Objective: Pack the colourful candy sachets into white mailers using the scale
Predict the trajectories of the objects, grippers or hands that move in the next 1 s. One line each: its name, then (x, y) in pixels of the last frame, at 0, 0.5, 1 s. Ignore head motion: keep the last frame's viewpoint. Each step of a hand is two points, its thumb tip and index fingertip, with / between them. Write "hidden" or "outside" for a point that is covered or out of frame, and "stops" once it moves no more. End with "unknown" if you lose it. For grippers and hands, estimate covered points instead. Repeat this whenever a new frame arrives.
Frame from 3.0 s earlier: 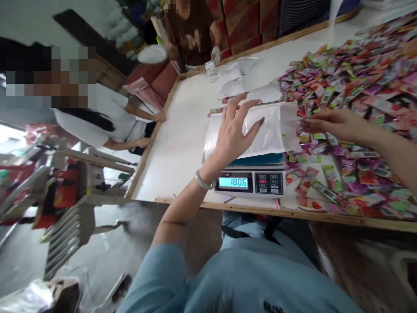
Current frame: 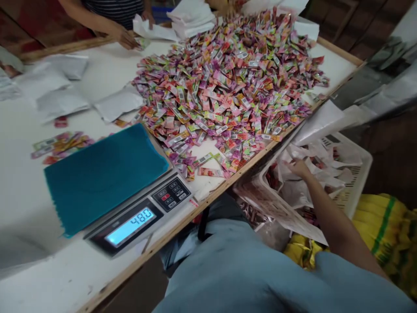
white bubble mailer: (296, 178) (308, 165) (38, 138)
right hand: (282, 164)/(289, 167) (317, 152)/(319, 158) (106, 132)/(109, 127)

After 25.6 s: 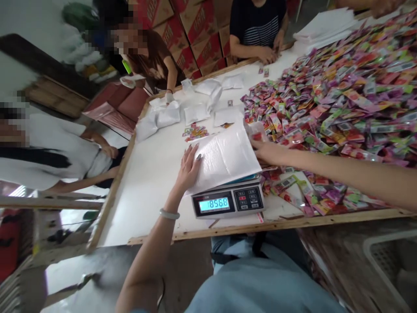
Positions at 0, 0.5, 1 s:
white bubble mailer: (223, 158) (232, 154) (229, 157)
left hand: (199, 157)/(197, 146) (196, 158)/(195, 145) (190, 161)/(190, 146)

